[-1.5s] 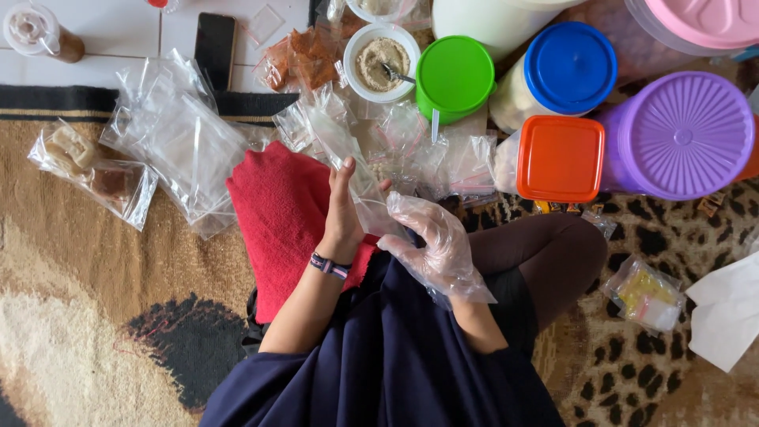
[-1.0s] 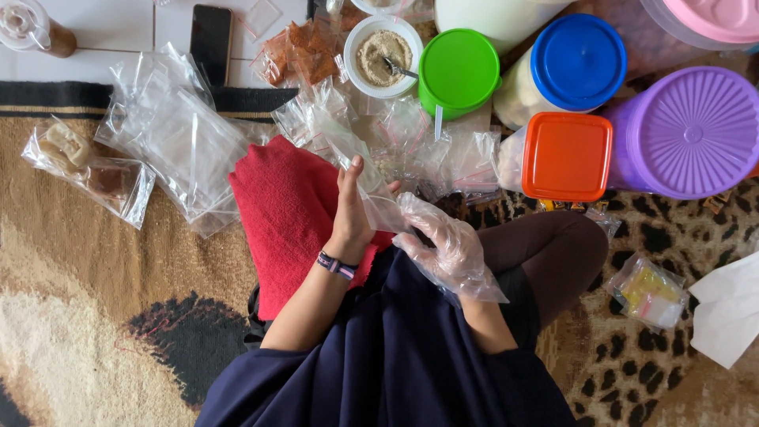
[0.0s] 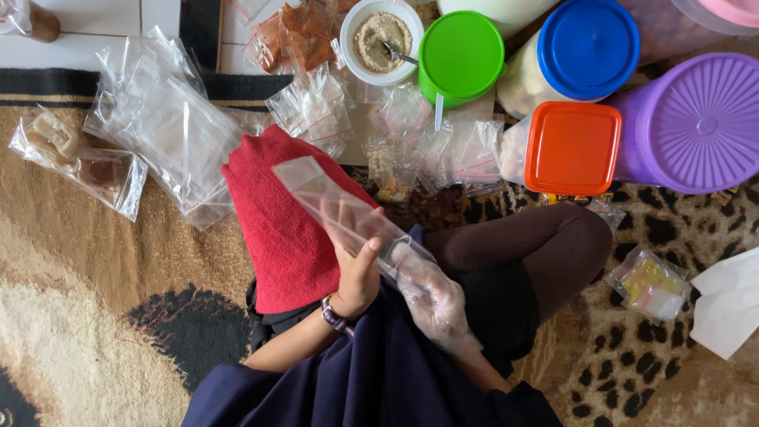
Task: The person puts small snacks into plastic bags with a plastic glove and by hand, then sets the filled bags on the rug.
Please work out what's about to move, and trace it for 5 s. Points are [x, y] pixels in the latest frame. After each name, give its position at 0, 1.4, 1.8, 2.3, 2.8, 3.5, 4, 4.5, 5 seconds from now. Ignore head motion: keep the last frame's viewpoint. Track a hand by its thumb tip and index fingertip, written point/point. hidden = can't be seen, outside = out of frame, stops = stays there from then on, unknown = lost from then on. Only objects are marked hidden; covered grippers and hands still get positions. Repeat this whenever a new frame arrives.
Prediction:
clear plastic snack bag: [350, 219] [352, 171] [348, 173] [330, 177] [326, 171] [362, 159] [361, 162] stops
square orange container lid: [573, 148] [573, 148] [581, 147] [622, 87] [587, 60] [587, 60] [582, 61] [560, 160] [577, 154]
small round snack balls: hidden hidden hidden hidden [547, 154] [459, 209] hidden hidden hidden
left hand: [385, 245]/[323, 203] [365, 175]/[347, 169] [355, 174]/[351, 171] [332, 178]/[341, 171] [328, 169]/[340, 166] [365, 155]/[388, 157] [360, 163]/[378, 167] [359, 165]/[377, 173] [356, 167]/[374, 175]
right hand: [397, 283]/[402, 265] [448, 224]/[455, 211] [537, 176]/[543, 170] [591, 122]/[601, 119] [540, 162]/[549, 151] [447, 216]/[458, 197] [547, 124]/[572, 91] [509, 193]/[519, 175] [535, 182]/[560, 159]

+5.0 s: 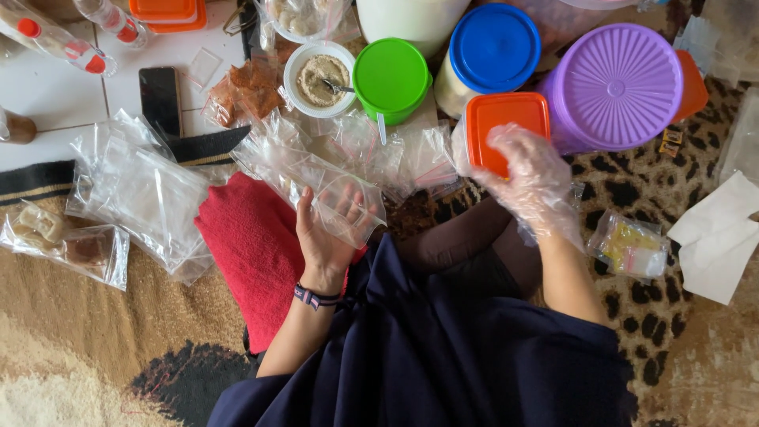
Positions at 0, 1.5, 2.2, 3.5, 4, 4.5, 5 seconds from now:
clear plastic snack bag: [314, 185] [312, 186] [317, 181] [290, 194] [305, 174] [303, 176] [310, 184]
round purple ribbed lid: [618, 87] [618, 90] [503, 65] [471, 73] stops
golden puffed snack piece: hidden hidden hidden [614, 70] [367, 187] [322, 200] [285, 161]
left hand: [309, 186]/[330, 191] [304, 189]/[322, 189] [308, 186]/[328, 187] [282, 193]/[306, 186] [302, 174]/[337, 162] [301, 169]/[342, 159] [306, 183]/[333, 182]
right hand: [479, 167]/[493, 142] [657, 94]/[696, 97] [559, 62]/[558, 46] [609, 80]/[613, 60] [383, 195]/[361, 188] [343, 203]/[336, 181] [447, 130]/[457, 100]

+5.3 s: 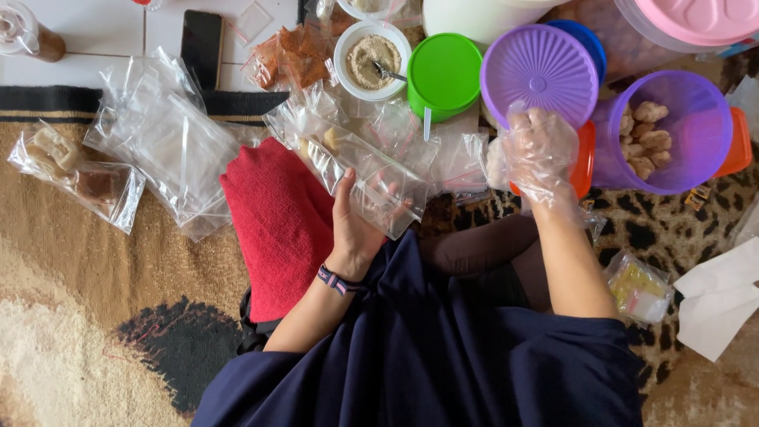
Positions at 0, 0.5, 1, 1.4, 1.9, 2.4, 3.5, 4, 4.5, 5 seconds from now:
clear plastic snack bag: [350, 168] [342, 163] [315, 166] [332, 163] [333, 160] [345, 174] [253, 103] [255, 100] [257, 101] [265, 107]
round purple ribbed lid: [540, 83] [678, 135] [670, 128] stops
golden puffed snack piece: [331, 139] [320, 131] [290, 132] [304, 131] [297, 127] [294, 147] [241, 90] [245, 87] [250, 88] [254, 88]
left hand: [350, 167]/[372, 170] [333, 165]/[357, 158] [301, 165]/[327, 154] [333, 160]/[345, 156] [351, 164]/[331, 158] [316, 149]/[288, 151] [254, 105]/[246, 93] [258, 99]/[253, 90] [257, 100]/[256, 93] [259, 103]/[262, 98]
right hand: [509, 130]/[517, 125] [643, 184]/[649, 176] [624, 181]/[641, 160] [424, 234]/[424, 230] [389, 206]/[386, 193] [373, 222]/[363, 157] [520, 18]/outside outside [658, 36]/[690, 8] outside

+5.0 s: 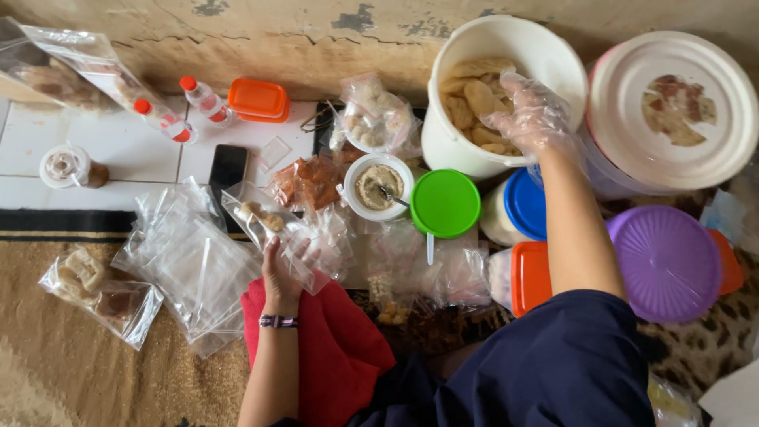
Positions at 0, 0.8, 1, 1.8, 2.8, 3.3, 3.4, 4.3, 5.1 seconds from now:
clear plastic snack bag: [280, 237] [286, 239] [286, 237] [284, 242] [342, 271] [343, 269] [343, 268] [354, 284] [388, 312]
pair of flat oval crackers: hidden hidden hidden [396, 288] [400, 323] [398, 329] [394, 334] [367, 290] [369, 303]
left hand: [276, 239]/[277, 226] [281, 238]/[282, 228] [282, 239]/[279, 225] [271, 239]/[277, 231] [327, 272]/[319, 267] [333, 272]/[346, 258] [336, 271]/[348, 256] [358, 276]/[345, 270] [323, 274]/[347, 252]
right hand: [493, 118]/[506, 85] [529, 126]/[537, 124] [516, 135]/[529, 136] [380, 307]/[397, 273] [411, 326]/[431, 294] [407, 340]/[423, 320] [402, 348]/[414, 327] [412, 338]/[411, 316] [401, 345]/[387, 299]

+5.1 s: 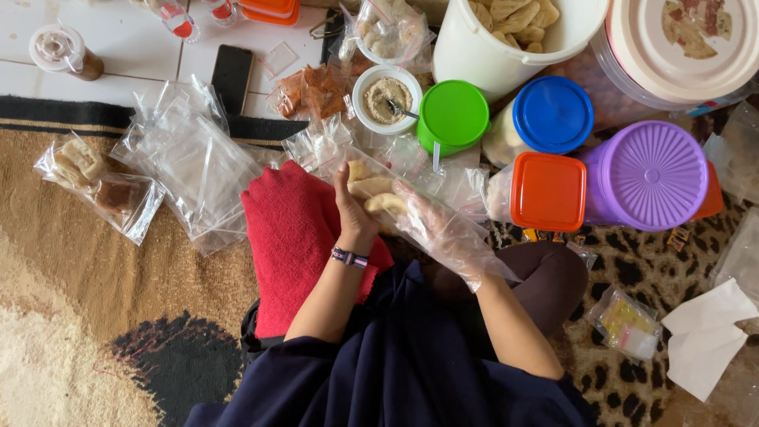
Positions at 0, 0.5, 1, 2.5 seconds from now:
clear plastic snack bag: [397, 204] [398, 214] [403, 214] [462, 255]
pair of flat oval crackers: [379, 195] [378, 202] [382, 193] [438, 228]
left hand: [336, 163]/[357, 154] [339, 177]/[362, 152] [353, 174]/[395, 169] unknown
right hand: [409, 232]/[400, 184] [408, 236]/[397, 200] [406, 217]/[406, 212] [440, 258]/[448, 214]

